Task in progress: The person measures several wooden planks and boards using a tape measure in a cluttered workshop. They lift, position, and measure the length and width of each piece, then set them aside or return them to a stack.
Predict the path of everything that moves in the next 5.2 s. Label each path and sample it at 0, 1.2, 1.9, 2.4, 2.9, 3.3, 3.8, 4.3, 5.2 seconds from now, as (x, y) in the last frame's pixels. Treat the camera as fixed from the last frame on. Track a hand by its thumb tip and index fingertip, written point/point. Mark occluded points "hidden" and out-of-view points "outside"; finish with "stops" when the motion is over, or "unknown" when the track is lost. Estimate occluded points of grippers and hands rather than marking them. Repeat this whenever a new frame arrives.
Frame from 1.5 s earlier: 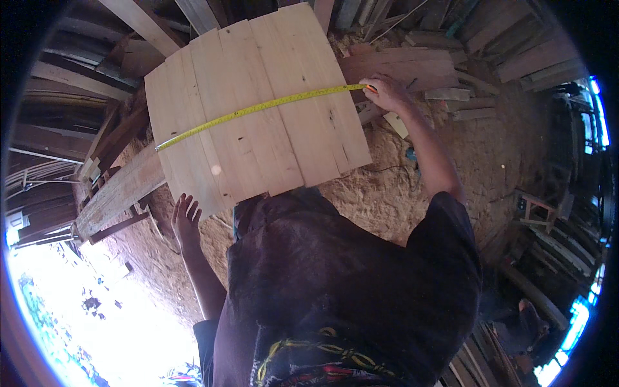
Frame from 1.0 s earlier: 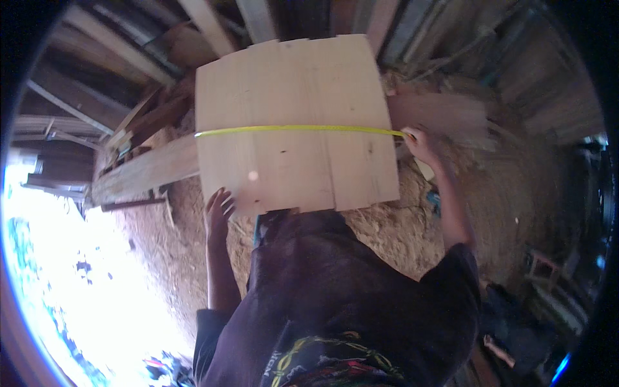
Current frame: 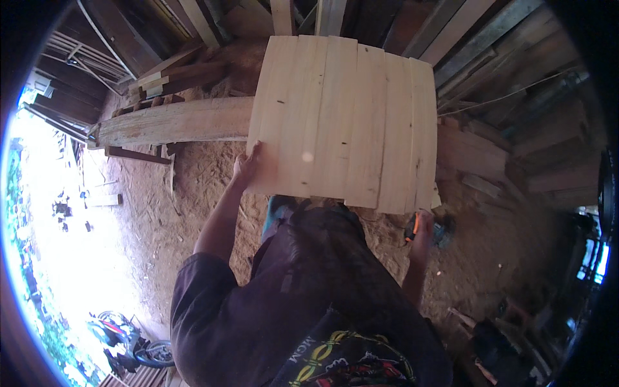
orange and black tape measure: (413, 226) (312, 200) (281, 206) (297, 209) (276, 214) (261, 218) (287, 240) (307, 257) (330, 248)
pair of short pale boards: (287, 114) (307, 110) (263, 137) (204, 221) (213, 238) (164, 239) (171, 215) stops
pair of short pale boards: (353, 118) (353, 118) (353, 118) (353, 118) (353, 118) (353, 118) (353, 118) (353, 118) (339, 117)
left hand: (259, 145)/(258, 157) (290, 146)/(301, 152) (250, 186)/(250, 184) (210, 239)/(217, 238) (194, 243)/(201, 241) (164, 246)/(174, 247) (198, 188)/(205, 188) (280, 155)/(284, 156) (316, 142)/(319, 147)
right hand: (421, 215)/(418, 214) (299, 197)/(313, 195) (267, 215)/(276, 206) (287, 218)/(294, 207) (295, 211)/(301, 208) (253, 225)/(257, 219) (268, 232)/(273, 234) (309, 244)/(313, 247) (314, 240)/(317, 246)

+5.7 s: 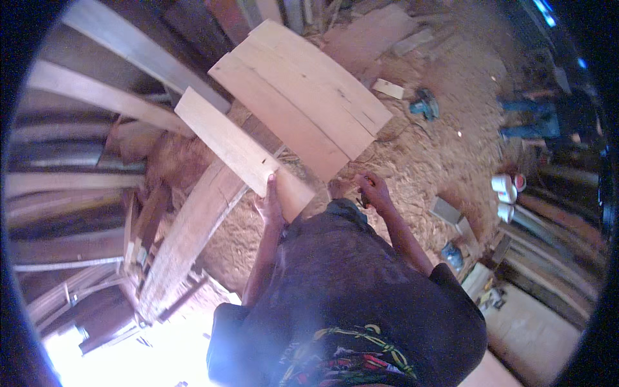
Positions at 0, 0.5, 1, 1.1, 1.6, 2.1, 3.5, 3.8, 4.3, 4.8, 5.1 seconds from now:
orange and black tape measure: (364, 197) (352, 186) (348, 193) (352, 197) (380, 212) hidden hidden (337, 252) (400, 135) (365, 161) (341, 193)
pair of short pale boards: (248, 150) (282, 123) (278, 121) (273, 129) (254, 222) (284, 291) (256, 327) stops
pair of short pale boards: (319, 82) (319, 82) (319, 82) (319, 82) (319, 82) (319, 82) (319, 82) (319, 82) (319, 82) (302, 93) (293, 112)
left hand: (270, 178)/(273, 177) (302, 151)/(295, 152) (299, 149)/(304, 151) (293, 158)/(299, 160) (279, 283)/(261, 290) (308, 310)/(304, 317) (260, 285)/(260, 282) (249, 280)/(246, 276) (295, 194)/(292, 186) (302, 148)/(296, 153) (287, 172)/(277, 171)
right hand: (357, 177)/(358, 175) (343, 171)/(344, 176) (334, 182)/(334, 185) (338, 189)/(336, 189) (359, 208)/(366, 209) (323, 226)/(327, 219) (297, 260)/(299, 255) (324, 235)/(325, 232) (389, 115)/(393, 109) (347, 152)/(344, 144) (328, 183)/(324, 174)

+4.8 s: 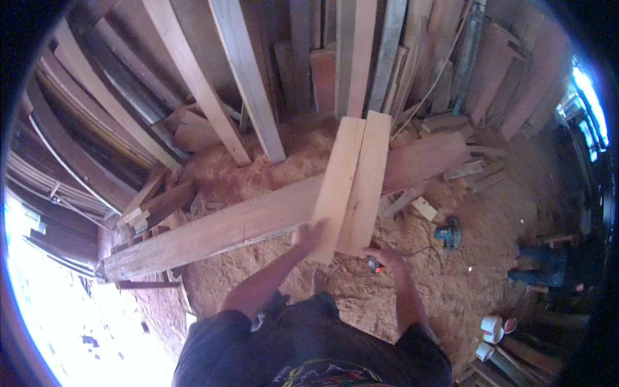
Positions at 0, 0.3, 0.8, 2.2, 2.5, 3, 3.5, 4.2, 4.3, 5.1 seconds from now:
orange and black tape measure: (375, 264) (342, 282) (338, 280) (299, 285) (311, 266) (247, 315) (286, 325) (326, 313) (328, 309) (409, 206)
pair of short pale boards: (352, 184) (337, 196) (342, 194) (242, 370) (244, 373) (198, 369) (194, 352) hidden hidden hidden
left hand: (329, 228)/(321, 231) (306, 242)/(298, 237) (325, 237)/(326, 234) (266, 381)/(272, 381) (255, 373)/(264, 372) (204, 367)/(214, 368) (223, 332)/(224, 333) (249, 289)/(250, 287) (257, 279)/(259, 279) (315, 135)/(317, 135)
right hand: (364, 250)/(365, 242) (335, 268)/(335, 259) (319, 264)/(323, 261) (276, 282)/(283, 281) (290, 268)/(299, 267) (231, 315)/(237, 306) (264, 316)/(276, 309) (319, 297)/(320, 301) (322, 291)/(323, 294) (414, 189)/(408, 193)

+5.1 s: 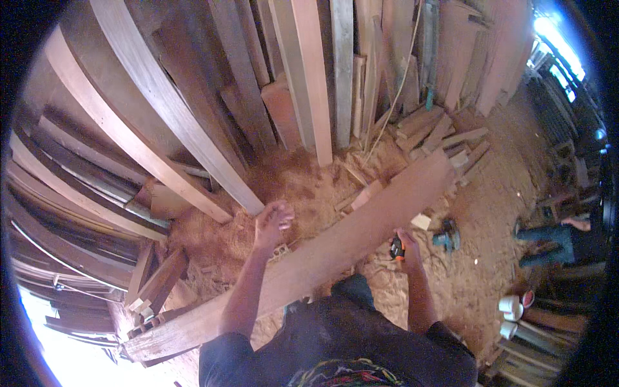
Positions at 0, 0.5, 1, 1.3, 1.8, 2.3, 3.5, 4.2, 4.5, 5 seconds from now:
orange and black tape measure: (398, 250) (416, 209) (416, 222) (410, 238) (401, 214) hidden (338, 208) (353, 233) (364, 255) (352, 249)
long reddish plank: (311, 68) (311, 68) (297, 56) (285, 37) (234, 10) (165, 23) (251, 266) (294, 252) (332, 251) (317, 261)
left hand: (282, 208)/(284, 204) (283, 86)/(280, 93) (280, 13)/(283, 25) (277, 19)/(269, 35) (265, 48)/(258, 57) (189, 52)/(214, 45) (176, 259)/(182, 250) (200, 313)/(207, 303) (220, 324)/(228, 315) (233, 337)/(242, 327)
right hand: (400, 232)/(395, 235) (418, 192)/(407, 198) (418, 213)/(410, 216) (407, 230)/(401, 231) (402, 211)/(395, 215) (385, 173)/(378, 174) (330, 187)/(329, 197) (343, 216)/(345, 225) (348, 247)/(352, 252) (327, 262)/(322, 241)

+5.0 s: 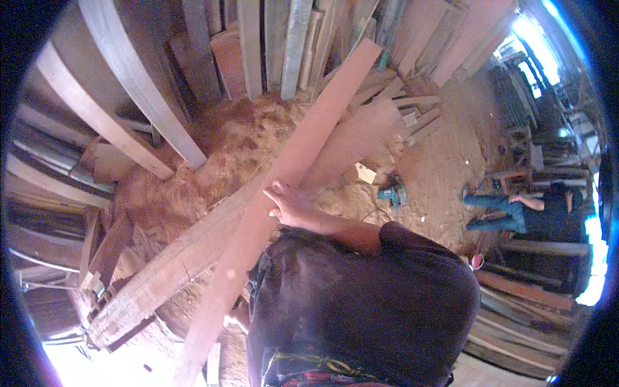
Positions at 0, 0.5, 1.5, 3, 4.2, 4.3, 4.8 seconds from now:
orange and black tape measure: (300, 197) (289, 193) (264, 160) hidden (317, 198) (315, 208) (346, 248)
long reddish plank: (263, 213) (228, 257) (174, 273) (231, 209) (262, 168) (262, 183) (271, 200)
left hand: (186, 303)/(194, 292) (210, 288)/(223, 279) (173, 259)/(188, 264) (195, 242)/(191, 249) (233, 205)/(219, 196) (238, 214)/(224, 204) (251, 243)/(230, 212)
right hand: (273, 212)/(268, 189) (280, 207)/(267, 182) (273, 174)/(256, 166) (260, 187)/(246, 177) (306, 197)/(308, 193) (305, 190)/(304, 198) (330, 225)/(327, 227)

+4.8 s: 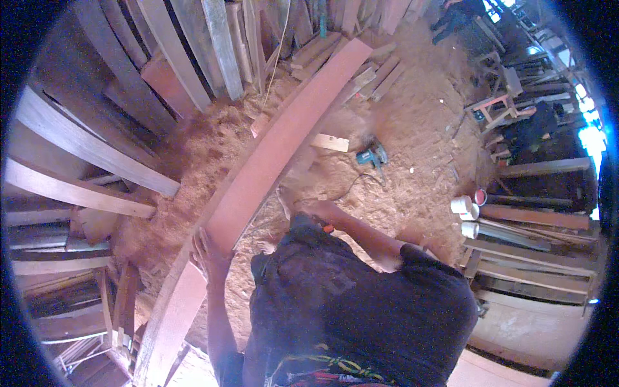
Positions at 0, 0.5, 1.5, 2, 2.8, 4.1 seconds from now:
orange and black tape measure: (327, 227) (368, 199) (399, 94) (406, 116) (375, 123) (422, 165)
long reddish plank: (237, 203) (246, 189) (295, 180) (288, 208) (283, 224) (359, 246)
left hand: (234, 251)/(201, 229) (220, 278)/(189, 257) (325, 150)/(323, 153) (325, 167)/(319, 186) (380, 131)/(355, 162) (383, 187)/(385, 177)
right hand: (302, 210)/(301, 211) (355, 181)/(356, 185) (380, 87)/(380, 91) (388, 117)/(395, 127) (368, 141)/(370, 148) (432, 175)/(420, 176)

